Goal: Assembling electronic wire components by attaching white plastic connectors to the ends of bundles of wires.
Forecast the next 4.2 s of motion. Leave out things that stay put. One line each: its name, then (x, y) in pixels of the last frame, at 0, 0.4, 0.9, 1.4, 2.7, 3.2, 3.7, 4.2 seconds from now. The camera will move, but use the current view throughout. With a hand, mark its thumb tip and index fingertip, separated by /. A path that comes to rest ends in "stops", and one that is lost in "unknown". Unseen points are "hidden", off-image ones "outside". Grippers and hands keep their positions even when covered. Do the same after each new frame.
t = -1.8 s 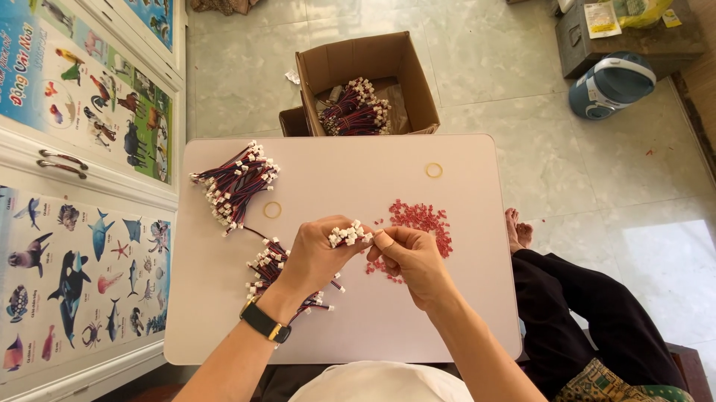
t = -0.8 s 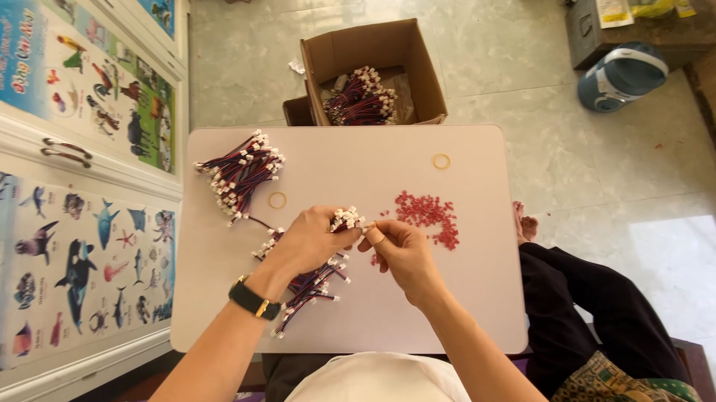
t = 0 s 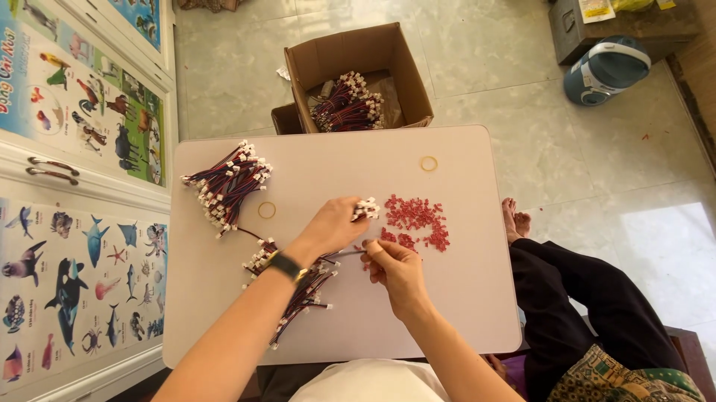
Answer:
bundle of red and blue wires with white connectors: (364, 211) (337, 216) (339, 226) (335, 238) (376, 204) (350, 197) (335, 238) (334, 239)
single wire with white connectors: hidden hidden hidden hidden hidden (324, 258) (348, 256) hidden
left hand: (366, 220)/(360, 217) (361, 231)/(356, 229) (361, 232)/(356, 230) (356, 244)/(354, 237) (376, 216)/(372, 204) (360, 217)/(353, 212) (347, 245)/(345, 237) (355, 245)/(353, 241)
right hand: (367, 246)/(360, 250) (366, 233)/(359, 235) (371, 228)/(362, 235) (366, 235)/(361, 246) (338, 271)/(341, 261) (353, 257)/(350, 254) (357, 245)/(364, 222) (364, 239)/(357, 245)

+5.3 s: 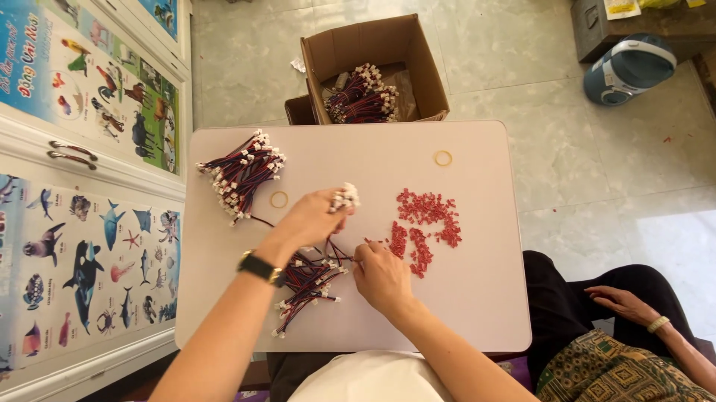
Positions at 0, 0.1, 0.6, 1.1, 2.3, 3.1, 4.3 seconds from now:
bundle of red and blue wires with white connectors: (342, 200) (359, 207) (365, 226) (357, 214) (354, 222) (319, 200) (354, 212)
single wire with white connectors: (336, 259) (333, 259) (344, 257) (359, 241) hidden hidden hidden
left hand: (352, 212)/(349, 209) (366, 221)/(359, 205) (360, 235)/(356, 225) (372, 228)/(367, 225) (368, 233)/(363, 224) (334, 212)/(334, 218) (356, 227)/(352, 217)
right hand: (353, 266)/(359, 260) (356, 270)/(360, 264) (365, 262)/(363, 260) (381, 228)/(375, 235) (376, 229)/(368, 237) (343, 258)/(352, 258) (353, 259)/(357, 255)

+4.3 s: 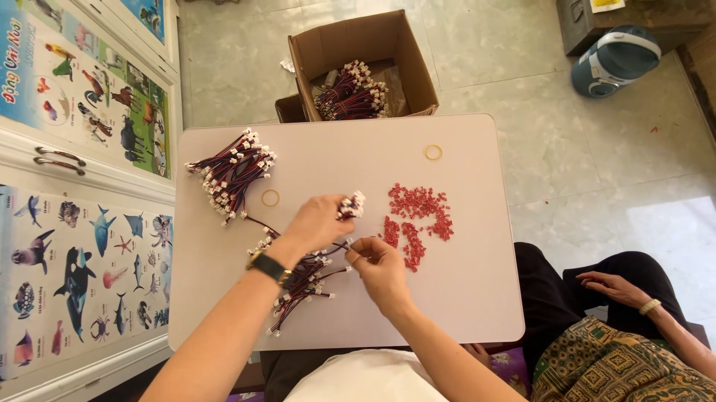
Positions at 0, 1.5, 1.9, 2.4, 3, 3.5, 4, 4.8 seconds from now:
bundle of red and blue wires with white connectors: (349, 208) (322, 205) (332, 206) (383, 227) (350, 220) (345, 220) (321, 212) (370, 205)
single wire with white connectors: (327, 275) (334, 242) hidden hidden hidden hidden hidden hidden
single wire with white connectors: hidden hidden (339, 252) (362, 261) hidden hidden hidden hidden
left hand: (352, 223)/(347, 213) (336, 218)/(331, 227) (343, 223)/(332, 214) (372, 239)/(366, 229) (363, 230)/(358, 223) (364, 227)/(358, 222) (335, 222)/(329, 224) (374, 222)/(363, 211)
right hand: (350, 254)/(354, 250) (352, 219)/(349, 220) (362, 257)/(361, 254) (378, 265)/(372, 267) (375, 233)/(381, 215) (373, 223)/(364, 232) (344, 223)/(339, 229) (366, 290)/(369, 286)

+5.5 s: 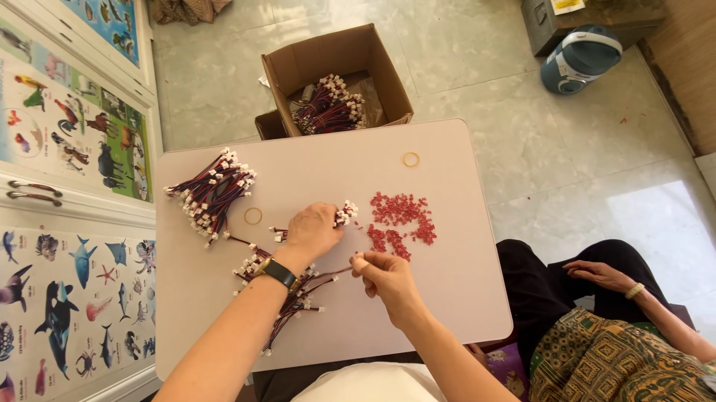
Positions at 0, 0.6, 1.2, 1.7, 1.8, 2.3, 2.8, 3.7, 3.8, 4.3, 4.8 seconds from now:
bundle of red and blue wires with white connectors: (343, 214) (338, 215) (327, 227) (324, 233) (324, 232) (325, 239) (323, 229) (327, 209) (330, 213) (343, 223) (331, 221)
left hand: (341, 227)/(333, 220) (344, 232)/(336, 224) (348, 241)/(349, 236) (340, 245)/(340, 239) (341, 244)/(340, 234) (345, 246)/(342, 240) (344, 246)/(341, 245) (326, 223)/(316, 216) (328, 227)/(320, 219) (346, 236)/(340, 223) (344, 232)/(343, 222)
right hand: (358, 263)/(352, 264) (358, 248)/(353, 252) (357, 238)/(352, 244) (357, 242)/(356, 230) (355, 240)/(351, 241) (356, 241)/(348, 246) (350, 244)/(345, 252) (341, 281)/(339, 275) (340, 270)/(337, 267) (353, 229)/(343, 231) (356, 232)/(347, 235)

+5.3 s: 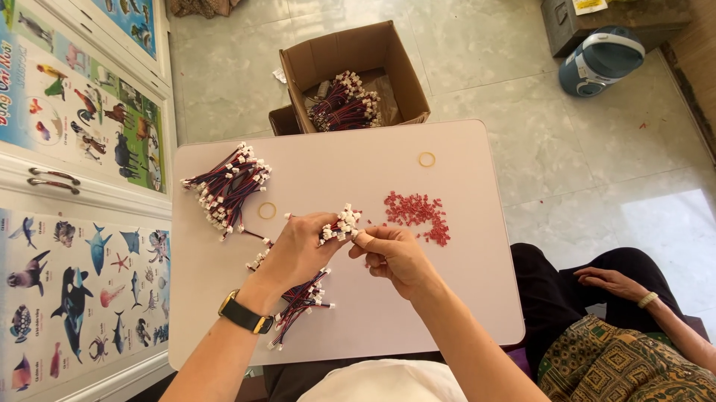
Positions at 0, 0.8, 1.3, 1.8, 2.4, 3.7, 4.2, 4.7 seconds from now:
bundle of red and blue wires with white connectors: (339, 227) (324, 225) (293, 218) (303, 202) (354, 191) (342, 220) (347, 226) (338, 216)
single wire with white connectors: hidden hidden (311, 281) (321, 299) (330, 280) hidden hidden hidden
left hand: (346, 235)/(346, 223) (343, 242)/(346, 235) (313, 230)/(301, 230) (321, 217)/(310, 227) (357, 208)/(344, 196) (354, 235)/(354, 226) (354, 237)/(351, 229) (349, 236)/(351, 232)
right hand: (359, 233)/(354, 241) (355, 235)/(350, 245) (333, 261)/(331, 259) (349, 275)/(346, 269) (352, 265)/(348, 264) (368, 232)/(361, 229) (367, 233)/(362, 240) (358, 233)/(353, 241)

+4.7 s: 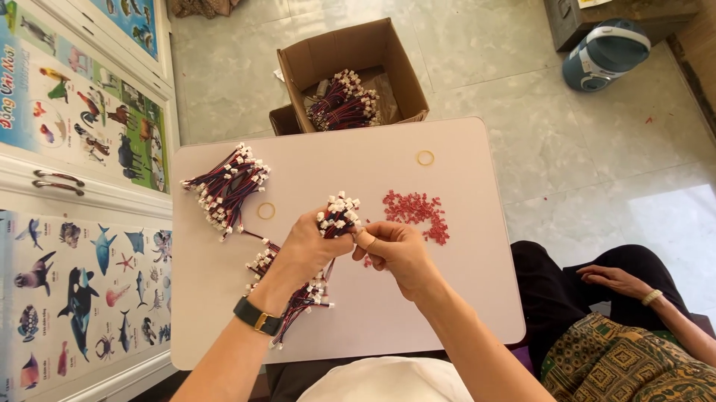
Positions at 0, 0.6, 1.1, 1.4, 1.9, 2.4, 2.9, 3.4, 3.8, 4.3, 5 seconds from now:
bundle of red and blue wires with white connectors: (338, 217) (320, 190) (355, 198) (351, 193) (330, 218) (358, 188) (356, 197) (346, 214) (343, 218) (344, 224) (318, 170)
single wire with white connectors: hidden (305, 281) (323, 286) (324, 290) (348, 246) (338, 264) (343, 239) hidden hidden hidden hidden
left hand: (350, 237)/(351, 233) (335, 211)/(322, 209) (351, 213)/(344, 206) (349, 212)/(338, 206) (341, 238)/(341, 233) (354, 200)/(347, 195) (361, 219)/(352, 218) (364, 230)/(364, 225) (358, 233)/(356, 223) (355, 237)/(355, 230) (329, 185)/(324, 187)
right hand: (358, 233)/(354, 241) (330, 276)/(322, 270) (348, 282)/(347, 278) (351, 283)/(348, 281) (367, 246)/(363, 239) (369, 255)/(363, 256) (377, 225)/(369, 233) (374, 226)/(371, 229) (370, 228)/(365, 229) (366, 233)/(361, 243) (325, 261)/(316, 256)

